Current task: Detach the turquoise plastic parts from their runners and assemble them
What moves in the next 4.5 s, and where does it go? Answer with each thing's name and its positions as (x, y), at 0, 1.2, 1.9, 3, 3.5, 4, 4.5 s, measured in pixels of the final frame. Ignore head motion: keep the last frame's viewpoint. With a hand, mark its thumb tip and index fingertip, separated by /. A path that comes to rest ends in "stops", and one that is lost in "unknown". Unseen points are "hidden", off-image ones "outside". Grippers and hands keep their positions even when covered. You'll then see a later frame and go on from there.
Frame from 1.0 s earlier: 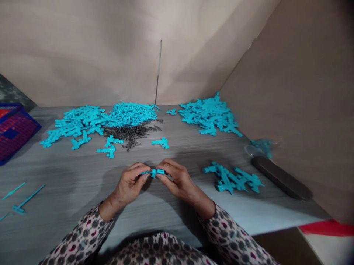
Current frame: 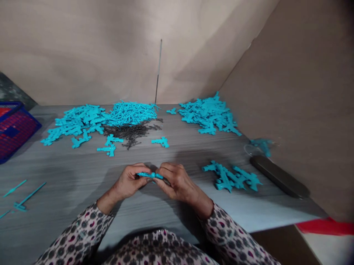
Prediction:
left hand: (153, 178)/(153, 178) (150, 175)/(154, 175) (153, 172)/(151, 179) (154, 184)/(153, 187) (149, 178)/(151, 184) (148, 173)/(153, 172) (150, 174)/(152, 179)
right hand: (155, 178)/(157, 181) (155, 177)/(156, 182) (152, 176)/(159, 191) (153, 178)/(157, 184) (155, 177)/(153, 178) (153, 175)/(154, 173) (152, 176)/(156, 178)

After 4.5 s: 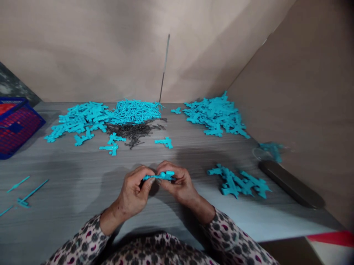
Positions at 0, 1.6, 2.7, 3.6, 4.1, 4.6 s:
turquoise toy gun: (160, 176) (218, 171) hidden hidden hidden hidden
bunch of turquoise gun halves: hidden hidden (208, 137) (194, 148) stops
turquoise gun half: hidden hidden (188, 130) (167, 141) (171, 143) (171, 143)
left hand: (154, 177)/(155, 182) (121, 155)/(123, 152) (135, 153)/(138, 145) (123, 154)/(126, 150) (126, 153)/(129, 151) (123, 149)/(125, 149)
right hand: (156, 179)/(159, 181) (213, 175)/(207, 175) (196, 141)/(190, 139) (176, 148)/(172, 145) (179, 142)/(175, 145) (160, 142)/(161, 142)

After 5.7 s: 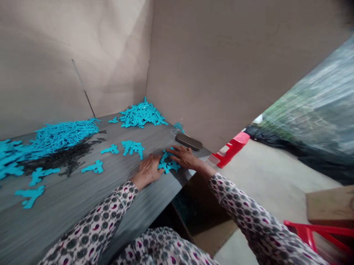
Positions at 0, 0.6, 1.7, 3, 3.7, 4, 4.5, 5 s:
turquoise gun half: (31, 195) hidden (24, 205) (54, 206) stops
thin turquoise plastic rod: hidden hidden hidden hidden (96, 127) (97, 154) (98, 165) (99, 165)
small dark metal spring: hidden hidden hidden (72, 171) (67, 170) (73, 170) (82, 170) (84, 171)
left hand: (161, 169)/(159, 158) (201, 202)/(205, 193) (47, 199)/(44, 193) (73, 174)/(74, 176) (65, 172)/(69, 174) (70, 171)/(73, 177) (77, 174)/(80, 179) (78, 174)/(80, 180)
right hand: (170, 157)/(166, 151) (217, 172)/(211, 175) (102, 167)/(99, 165) (102, 138)/(100, 139) (103, 130)/(101, 130) (104, 153)/(104, 157) (108, 161)/(108, 167) (109, 161)/(108, 167)

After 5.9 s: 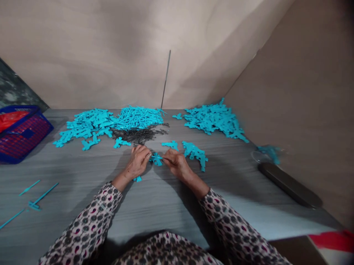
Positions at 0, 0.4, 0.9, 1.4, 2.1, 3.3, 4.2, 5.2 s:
thin turquoise plastic rod: (158, 157) (157, 155) (160, 163) (161, 167) (162, 167) (160, 171) (154, 158) (153, 158)
small dark metal spring: (152, 155) (152, 152) hidden hidden (157, 168) (155, 171) hidden hidden
left hand: (152, 154)/(150, 160) (152, 149)/(149, 155) (162, 164)/(163, 168) (161, 170)/(165, 173) (155, 169)/(157, 169) (155, 171)/(156, 174) (143, 161)/(145, 158) (144, 160)/(147, 158)
right hand: (163, 158)/(162, 164) (163, 157)/(160, 162) (159, 172)/(157, 175) (164, 168)/(160, 169) (172, 167)/(169, 172) (168, 171)/(163, 174) (159, 156)/(160, 161) (161, 157)/(160, 160)

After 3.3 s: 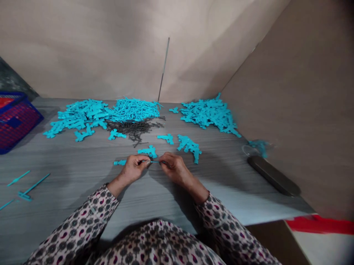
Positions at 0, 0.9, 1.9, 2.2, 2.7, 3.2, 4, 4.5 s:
thin turquoise plastic rod: (154, 162) (149, 150) (149, 150) hidden hidden hidden hidden hidden
left hand: (150, 162)/(151, 165) (138, 153)/(140, 150) (140, 152)/(142, 150) (142, 151)/(144, 150) (144, 150)/(147, 151) (142, 150)/(146, 150) (143, 151)/(147, 152) (141, 153)/(145, 154)
right hand: (162, 162)/(157, 165) (154, 148)/(155, 153) (156, 149)/(155, 152) (156, 148)/(156, 153) (157, 148)/(156, 152) (159, 149)/(157, 150) (156, 152)/(148, 152) (151, 161)/(147, 162)

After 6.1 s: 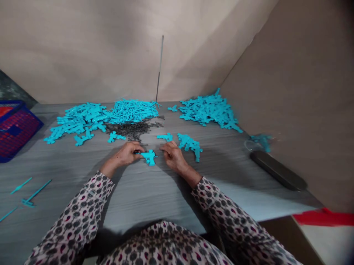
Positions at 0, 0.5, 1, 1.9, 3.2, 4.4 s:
right hand: (165, 152)/(158, 153) (165, 152)/(159, 153) (165, 152)/(159, 153) (164, 151)/(158, 153) (155, 154)/(151, 154) unknown

